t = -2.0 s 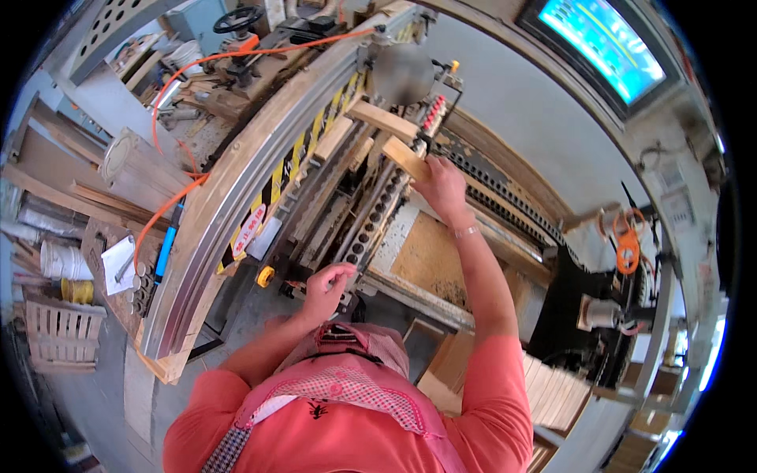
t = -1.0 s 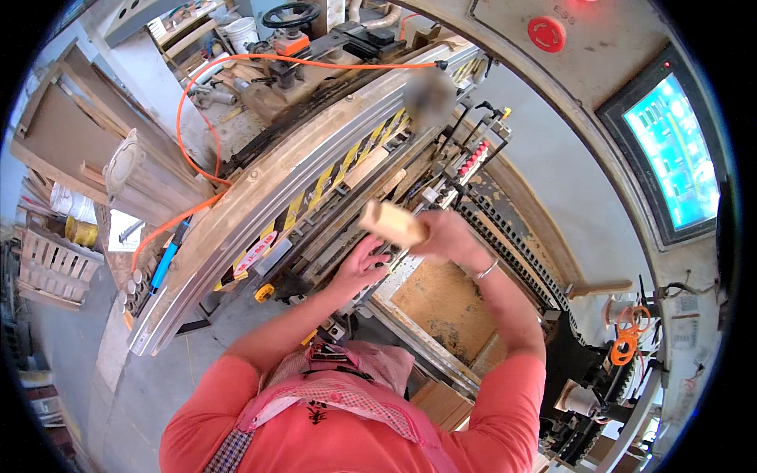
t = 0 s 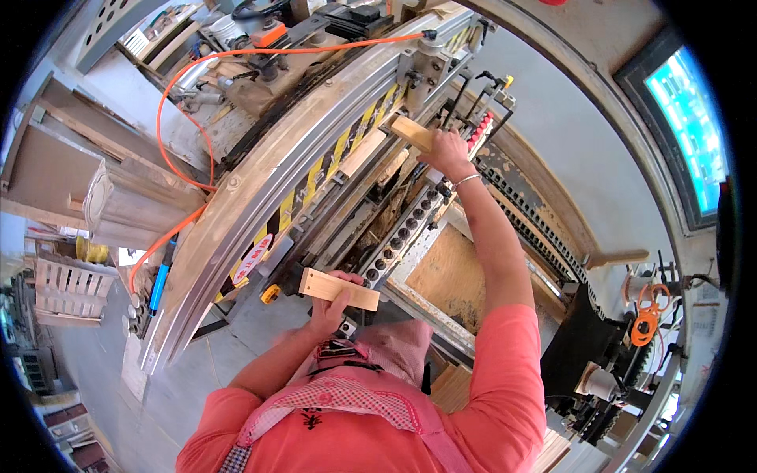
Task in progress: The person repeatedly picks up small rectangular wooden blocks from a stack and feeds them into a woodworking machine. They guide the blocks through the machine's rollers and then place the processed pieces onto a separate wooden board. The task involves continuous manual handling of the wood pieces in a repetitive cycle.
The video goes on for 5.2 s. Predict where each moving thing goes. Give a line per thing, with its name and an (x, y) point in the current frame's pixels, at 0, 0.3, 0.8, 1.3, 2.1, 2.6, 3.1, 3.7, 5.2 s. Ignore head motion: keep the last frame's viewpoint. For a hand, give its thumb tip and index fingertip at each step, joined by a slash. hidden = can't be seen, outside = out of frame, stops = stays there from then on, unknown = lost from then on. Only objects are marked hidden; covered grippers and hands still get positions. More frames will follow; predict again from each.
left hand: (349, 292)/(348, 278) (348, 293)/(348, 278) (352, 291)/(351, 277) (349, 292)/(349, 280) (349, 292)/(348, 279) (349, 292)/(348, 279) (342, 286)/(348, 273) (340, 285)/(355, 276) (358, 296)/(363, 293)
right hand: (421, 159)/(437, 143) (421, 152)/(437, 144) (421, 152)/(437, 144) (413, 147)/(428, 139) (411, 147)/(427, 139) (411, 146)/(427, 140) (409, 146)/(425, 138) (412, 144)/(428, 135) (415, 146)/(426, 136)

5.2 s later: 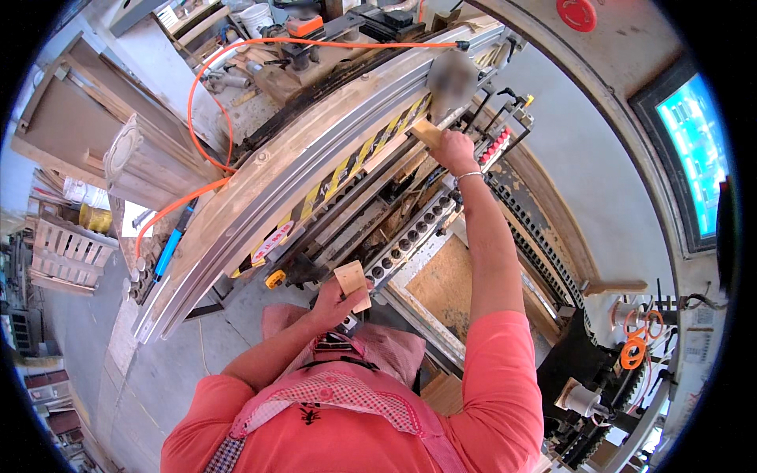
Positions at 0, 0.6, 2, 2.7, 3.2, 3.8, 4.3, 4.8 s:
small rectangular wooden block: (352, 285) (352, 284) (351, 284) (350, 284) (350, 285) (351, 286) (362, 278) (206, 348)
small rectangular wooden block: (429, 135) (429, 134) (420, 137) (420, 137) (419, 138) (419, 137) (429, 137) (445, 152)
left hand: (363, 290)/(368, 288) (362, 290)/(367, 287) (362, 292)/(367, 288) (361, 291)/(366, 288) (361, 292)/(365, 289) (362, 291)/(367, 288) (371, 291)/(372, 280) (207, 350)/(205, 345)
right hand: (433, 151)/(444, 143) (431, 151)/(444, 143) (425, 153)/(436, 147) (426, 151)/(434, 147) (429, 151)/(434, 149) (427, 150)/(432, 146) (423, 148)/(438, 145) (416, 187)/(428, 171)

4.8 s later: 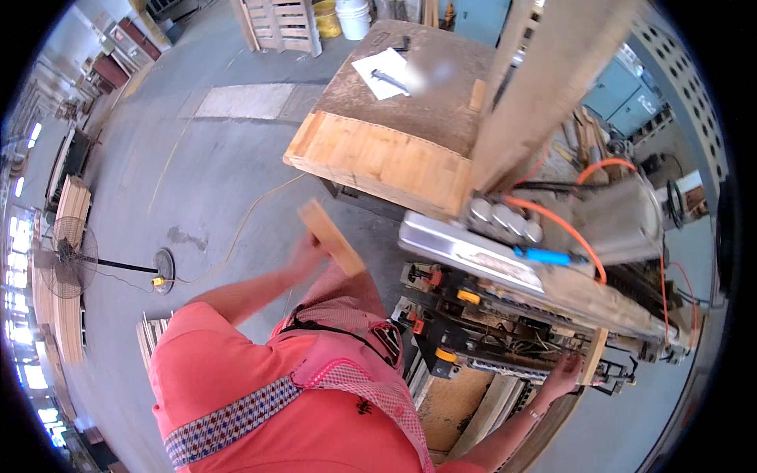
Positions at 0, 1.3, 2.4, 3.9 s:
small rectangular wooden block: (331, 238) (317, 148) hidden hidden
small rectangular wooden block: hidden hidden (307, 420) (582, 374)
left hand: (332, 241)/(332, 233) (297, 165)/(300, 165) (385, 347)/(392, 351) (485, 371)/(492, 375)
right hand: (568, 354)/(580, 354) (422, 397)/(432, 397) (301, 412)/(303, 421) (566, 386)/(580, 389)

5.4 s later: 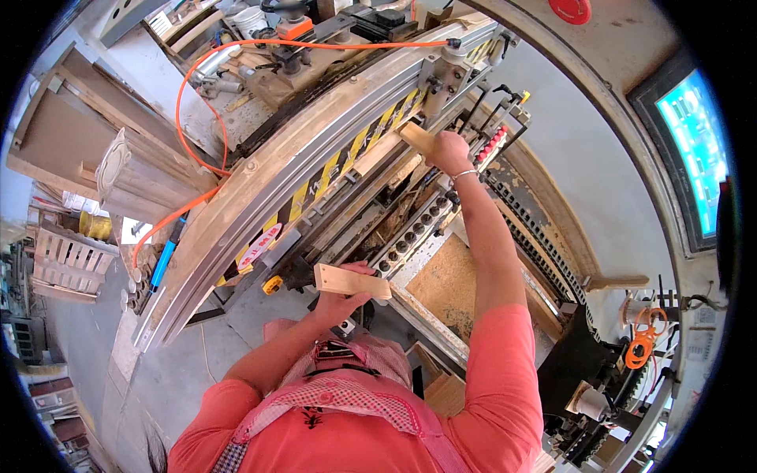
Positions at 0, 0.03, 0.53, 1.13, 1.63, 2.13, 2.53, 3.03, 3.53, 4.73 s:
right hand: (431, 163)/(440, 151) (430, 163)/(439, 151) (421, 165)/(437, 152) (426, 161)/(440, 153) (425, 159)/(436, 152) (422, 157)/(435, 148) (425, 158)/(435, 151) (421, 157)/(436, 150) stops

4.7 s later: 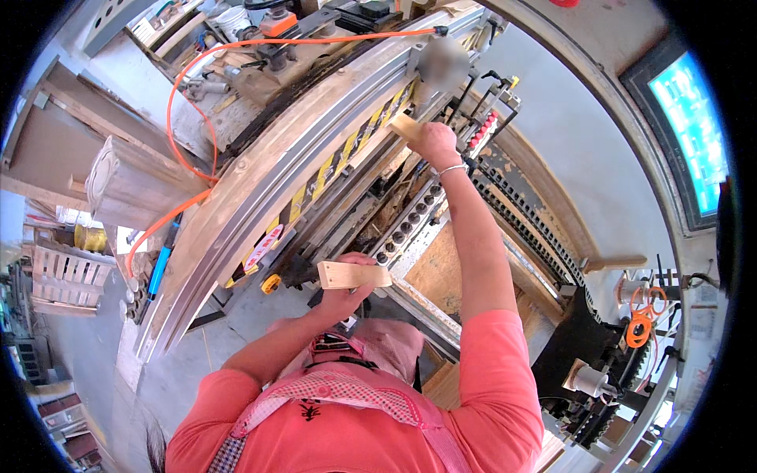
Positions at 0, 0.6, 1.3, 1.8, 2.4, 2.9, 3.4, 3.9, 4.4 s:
small rectangular wooden block: (354, 276) (332, 275) (337, 267) (352, 273) (354, 269) (356, 265) (359, 263) (356, 263) (292, 311)
small rectangular wooden block: (409, 130) (416, 131) (410, 130) (409, 131) (412, 125) (414, 125) (412, 125) (412, 124) (427, 122)
left hand: (372, 284)/(368, 266) (372, 274)/(365, 259) (356, 264)/(369, 256) (369, 277)/(370, 273) (369, 278)/(370, 274) (366, 280)/(369, 276) (365, 280)/(368, 275) (366, 281)/(368, 275) (342, 299)/(343, 283)
right hand: (409, 145)/(424, 138) (420, 145)/(432, 136) (416, 148)/(426, 138) (417, 147)/(426, 140) (419, 143)/(431, 134) (422, 142)/(433, 135) (423, 139)/(429, 134) (426, 138)/(431, 133) (426, 139)/(443, 132)

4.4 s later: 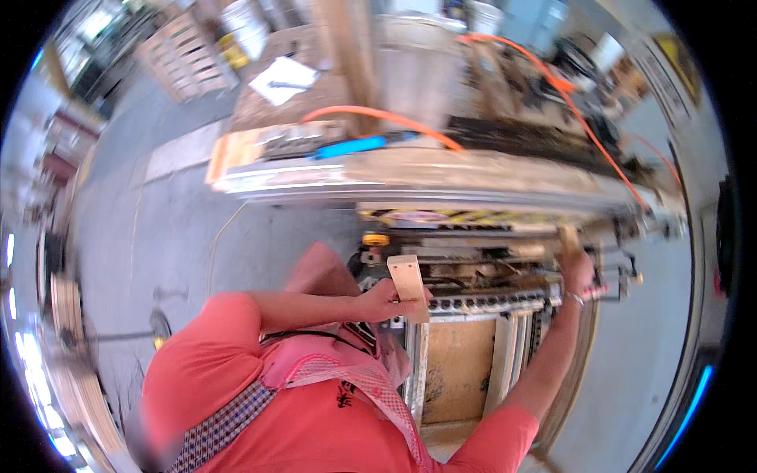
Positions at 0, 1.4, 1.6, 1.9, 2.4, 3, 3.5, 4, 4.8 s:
small rectangular wooden block: (408, 287) (211, 163) (202, 156) (202, 159) (208, 159) (210, 167) (210, 167) hidden hidden
small rectangular wooden block: (570, 244) hidden hidden hidden hidden hidden hidden (567, 261) (567, 261)
left hand: (415, 304)/(425, 294) (231, 174)/(229, 169) (225, 185)/(229, 173) (224, 191)/(223, 183) (229, 191)/(227, 183) (257, 244)/(265, 237) (299, 277)/(308, 270) (324, 293)/(335, 289) (322, 285)/(331, 282)
right hand: (559, 255)/(572, 262) (173, 208)/(171, 185) (133, 208)/(128, 186) (126, 213)/(122, 189) (108, 208)/(104, 190) (94, 318)/(91, 304) outside (291, 467)/(293, 471) outside

